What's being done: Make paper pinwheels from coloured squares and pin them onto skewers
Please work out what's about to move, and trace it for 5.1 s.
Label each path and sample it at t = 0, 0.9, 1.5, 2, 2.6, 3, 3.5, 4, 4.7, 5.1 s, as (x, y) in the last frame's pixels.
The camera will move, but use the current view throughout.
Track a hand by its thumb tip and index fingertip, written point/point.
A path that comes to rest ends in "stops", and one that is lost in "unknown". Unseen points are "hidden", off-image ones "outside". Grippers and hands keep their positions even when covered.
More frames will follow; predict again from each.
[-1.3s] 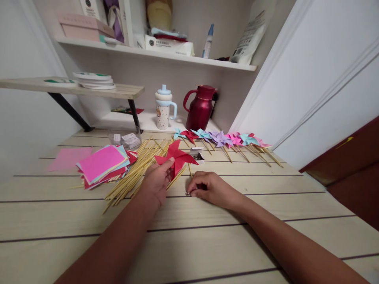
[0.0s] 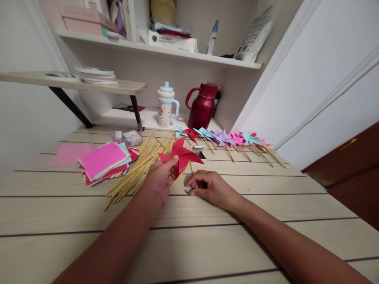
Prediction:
red paper pinwheel: (181, 155) (181, 156) (182, 157) (181, 156) (183, 158) (192, 161) (199, 163) (200, 163) (201, 165) (203, 167)
small metal pin: (187, 192) hidden hidden hidden hidden hidden hidden (206, 169) stops
left hand: (180, 158)/(176, 159) (181, 159)/(177, 159) (180, 159)/(177, 159) (182, 158)/(177, 160) (186, 157)/(184, 163) (194, 161)/(191, 164) (198, 165)/(198, 166) (200, 166)/(199, 164) (200, 165)/(197, 164) (202, 166)/(200, 165)
right hand: (189, 193)/(187, 189) (190, 191)/(190, 194) (191, 190)/(188, 191) (194, 188)/(191, 194) (215, 161)/(216, 164) (209, 168)/(210, 169) (206, 171)/(208, 174) (207, 168)/(209, 171) stops

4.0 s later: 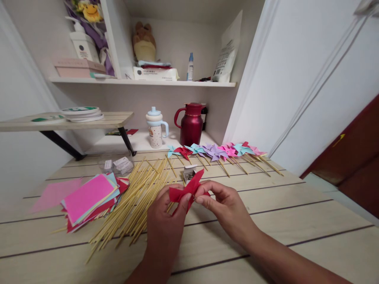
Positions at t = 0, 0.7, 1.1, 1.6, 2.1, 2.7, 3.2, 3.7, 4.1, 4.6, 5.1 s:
red paper pinwheel: (188, 192) (189, 194) (192, 196) (194, 196) (194, 194) (196, 196) (197, 196) (199, 204) (205, 210) (206, 215) (206, 213)
small metal pin: (194, 197) (193, 197) (194, 197) (192, 197) hidden hidden (196, 194) (200, 197) (202, 200) (206, 204) (206, 203)
left hand: (189, 195)/(187, 192) (188, 194)/(186, 193) (190, 195)/(189, 194) (189, 194)/(190, 197) (189, 194)/(190, 197) (191, 197)/(192, 199) (192, 195)/(194, 198) (183, 206)/(195, 201) (187, 207)/(195, 200) (190, 216)/(201, 207) (191, 211)/(203, 208)
right hand: (196, 197)/(198, 199) (196, 197)/(197, 199) (196, 197)/(200, 199) (194, 197)/(204, 166) (195, 197)/(195, 197) (197, 196)/(199, 197) (198, 194)/(200, 193) (204, 198)/(207, 199) (219, 214)/(217, 213) (216, 213)/(211, 210) (214, 212)/(211, 210)

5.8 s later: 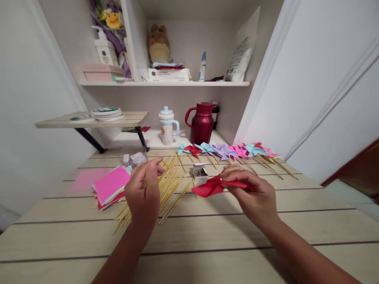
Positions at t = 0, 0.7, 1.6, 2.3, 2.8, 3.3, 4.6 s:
red paper pinwheel: (217, 185) (209, 186) (212, 184) (209, 189) (208, 189) (208, 193) (213, 202)
small metal pin: (221, 179) (215, 181) hidden (214, 183) (213, 184) (212, 186) hidden
bamboo skewer: hidden hidden hidden (170, 184) (178, 191) (182, 194) (204, 188)
left hand: (151, 167)/(162, 161) (145, 170)/(148, 169) (148, 182)/(151, 186) (173, 171)/(172, 174) (179, 172)/(179, 174) (188, 176)/(187, 180) (196, 192)/(202, 192)
right hand: (224, 184)/(224, 184) (219, 183)/(219, 183) (221, 182)/(221, 182) (218, 183)/(217, 186) (217, 185)/(217, 187) (217, 186)/(216, 190) (223, 196)/(216, 198)

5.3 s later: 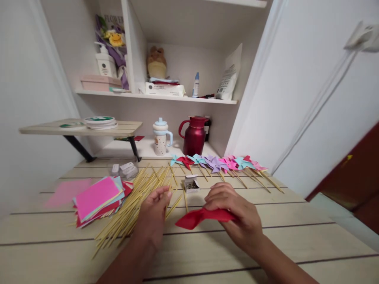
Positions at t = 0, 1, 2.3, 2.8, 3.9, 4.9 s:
red paper pinwheel: (204, 216) (199, 207) (205, 212) (205, 210) (203, 212) (207, 208)
bamboo skewer: (170, 191) (169, 191) (197, 193) (203, 195) (187, 188) (205, 195)
left hand: (174, 192)/(169, 189) (171, 185)/(170, 186) (193, 202)/(197, 207) (193, 206)/(197, 203) (185, 192)/(186, 202) (192, 206)/(196, 202)
right hand: (213, 210)/(206, 211) (208, 203)/(205, 204) (214, 206)/(209, 207) (215, 204)/(212, 206) (212, 206)/(208, 207) (215, 202)/(213, 204)

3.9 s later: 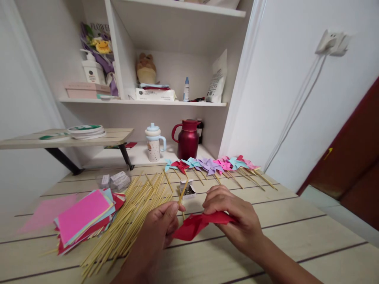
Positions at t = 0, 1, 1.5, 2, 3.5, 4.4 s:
red paper pinwheel: (200, 222) (204, 218) (206, 217) stops
bamboo skewer: (182, 196) (202, 202) (207, 202) (207, 201) (207, 202) (207, 204)
left hand: (180, 201)/(183, 212) (189, 216)/(193, 211) (192, 217)/(192, 235) (191, 216)/(191, 232) (190, 222)/(196, 213) (180, 225)/(184, 212)
right hand: (209, 215)/(205, 216) (212, 211)/(209, 213) (215, 210)/(212, 212) (215, 208)/(212, 211) (212, 209)/(213, 210) (214, 212)/(211, 212)

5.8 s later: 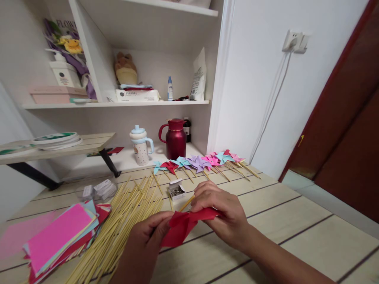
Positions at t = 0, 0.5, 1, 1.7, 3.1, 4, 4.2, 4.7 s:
red paper pinwheel: (187, 222) (186, 219) (187, 219) (187, 218) (187, 217) (188, 217) (186, 231) (184, 229)
bamboo skewer: (186, 205) (191, 202) (191, 203) (192, 202) (191, 202) (183, 210) (178, 206) (185, 209)
left hand: (174, 217)/(180, 216) (175, 219)/(167, 246) (174, 221)/(177, 234) (175, 224)/(181, 214) (176, 224)/(180, 220) (167, 227)/(173, 219) (169, 216)/(173, 218) (177, 219)/(182, 229)
right hand: (196, 212)/(191, 214) (196, 208)/(193, 213) (196, 209)/(194, 212) (196, 211)/(195, 212) (195, 210)/(194, 210) (197, 206)/(196, 208) (196, 220)/(188, 226) (197, 220)/(186, 225)

